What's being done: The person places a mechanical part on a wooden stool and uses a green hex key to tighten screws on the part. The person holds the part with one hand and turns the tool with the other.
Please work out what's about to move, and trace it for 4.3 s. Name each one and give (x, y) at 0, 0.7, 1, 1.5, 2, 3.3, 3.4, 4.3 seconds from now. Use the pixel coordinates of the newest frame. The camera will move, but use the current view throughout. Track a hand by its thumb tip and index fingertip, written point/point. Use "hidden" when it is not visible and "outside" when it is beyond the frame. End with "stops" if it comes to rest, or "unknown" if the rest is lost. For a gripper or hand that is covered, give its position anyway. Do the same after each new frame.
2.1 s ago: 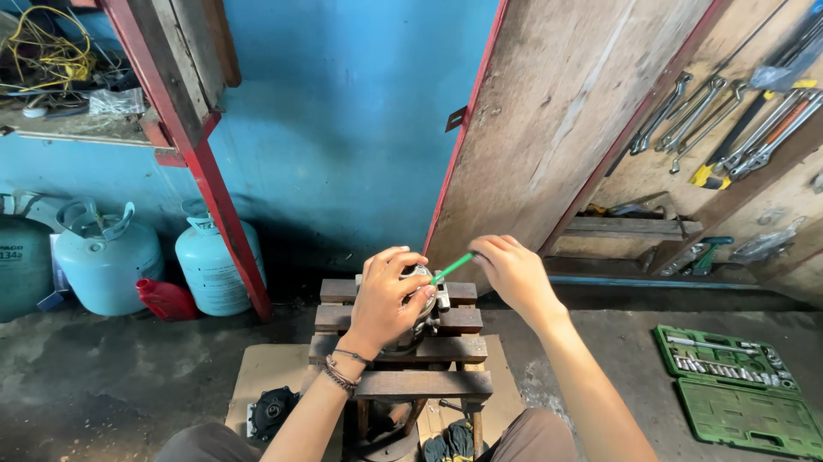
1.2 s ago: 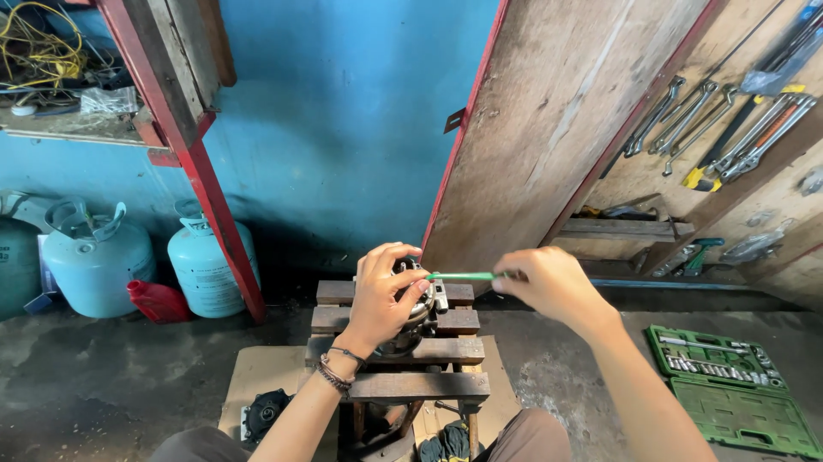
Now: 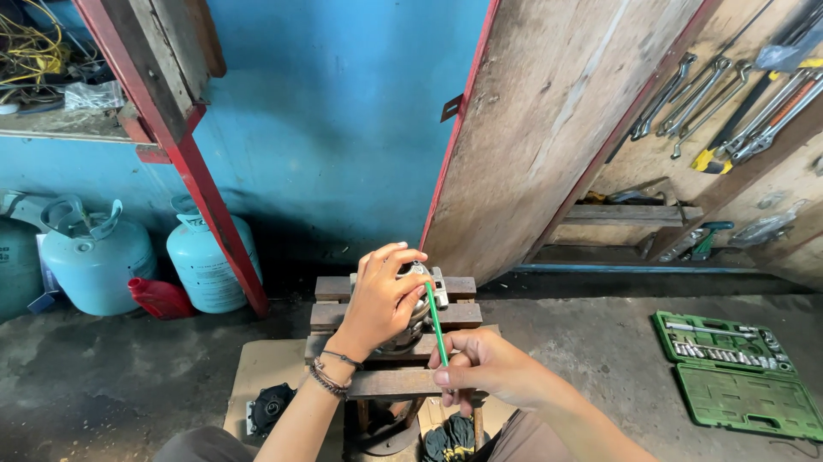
green hex key: (437, 326) (432, 253) (432, 249) (470, 302) (450, 323) (430, 248) (427, 249) (461, 304)
right hand: (442, 378)/(441, 372) (436, 230)/(430, 224) (438, 223)/(430, 214) (502, 331)/(505, 331) (461, 375)/(467, 377) (433, 231)/(427, 221) (427, 228)/(419, 219) (489, 335)/(486, 329)

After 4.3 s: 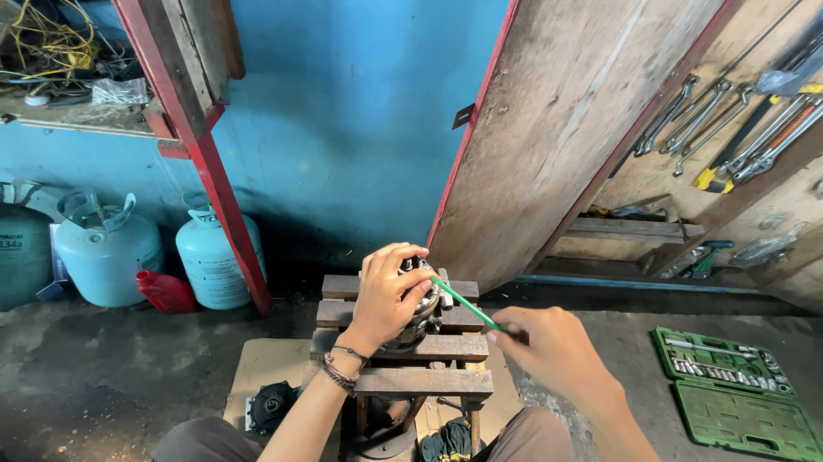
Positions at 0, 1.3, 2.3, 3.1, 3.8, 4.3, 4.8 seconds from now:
green hex key: (469, 307) (445, 257) (469, 269) (431, 258) (491, 293) (486, 303) (480, 319)
left hand: (432, 283)/(433, 279) (441, 285)/(432, 279) (436, 270)/(435, 275) (385, 262)/(394, 286) (449, 281)/(444, 287) (445, 289)/(447, 287) (436, 295)/(451, 291)
right hand: (496, 338)/(493, 332) (457, 239)/(446, 230) (498, 279)/(492, 274) (429, 298)/(427, 292) (497, 292)/(486, 286) (500, 307)/(489, 295) (488, 333)/(483, 313)

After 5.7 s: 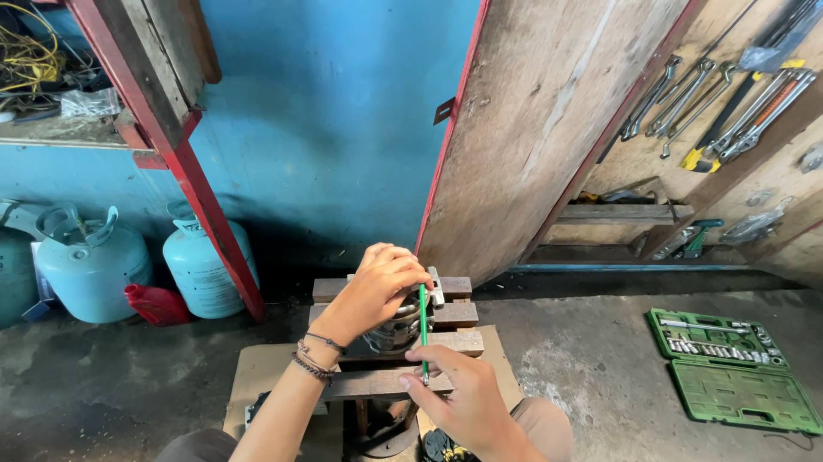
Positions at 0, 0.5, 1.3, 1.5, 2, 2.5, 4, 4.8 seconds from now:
green hex key: (423, 331) (451, 260) (394, 245) (396, 244) (462, 265) (467, 300) (402, 242) (454, 298)
left hand: (403, 296)/(428, 286) (423, 285)/(422, 279) (424, 279)/(413, 276) (426, 279)/(417, 275) (418, 274)/(420, 275) (419, 283)/(423, 282) (426, 279)/(417, 275) (418, 281)/(422, 277)
right hand: (412, 380)/(413, 357) (470, 249)/(463, 234) (381, 226)/(382, 215) (386, 221)/(386, 209) (478, 263)/(485, 257) (477, 317)/(484, 312) (395, 226)/(385, 221) (475, 329)/(469, 331)

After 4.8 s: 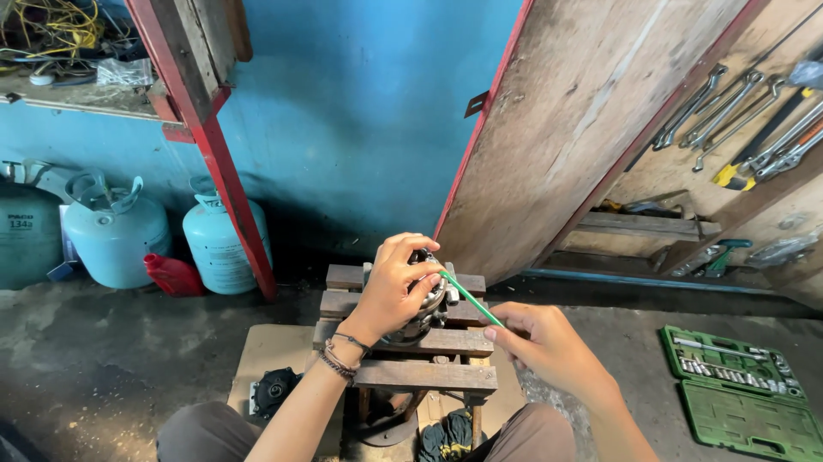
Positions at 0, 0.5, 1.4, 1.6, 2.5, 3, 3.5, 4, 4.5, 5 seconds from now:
green hex key: (473, 300) (483, 295) (433, 243) (451, 244) (471, 306) (483, 291) (428, 255) (449, 244) (478, 301) (470, 311)
right hand: (493, 334)/(485, 336) (508, 316)/(494, 302) (426, 217)/(416, 207) (468, 227)/(464, 219) (493, 341)/(494, 333) (507, 312)/(501, 304) (415, 227)/(395, 224) (447, 216)/(438, 208) (497, 325)/(496, 325) (487, 348)/(480, 347)

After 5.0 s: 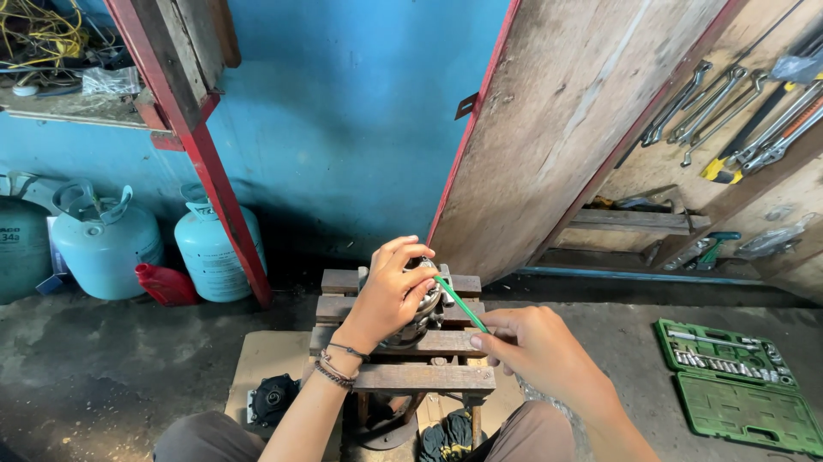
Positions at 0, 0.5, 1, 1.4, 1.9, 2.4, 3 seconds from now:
green hex key: (464, 308) (449, 254) (418, 243) (452, 249) (476, 298) (470, 288) (425, 244)
right hand: (481, 344)/(475, 344) (465, 239)/(453, 236) (408, 224)/(398, 221) (473, 231)/(467, 225) (492, 322)/(488, 307) (496, 309)/(492, 301) (425, 228)/(410, 223)

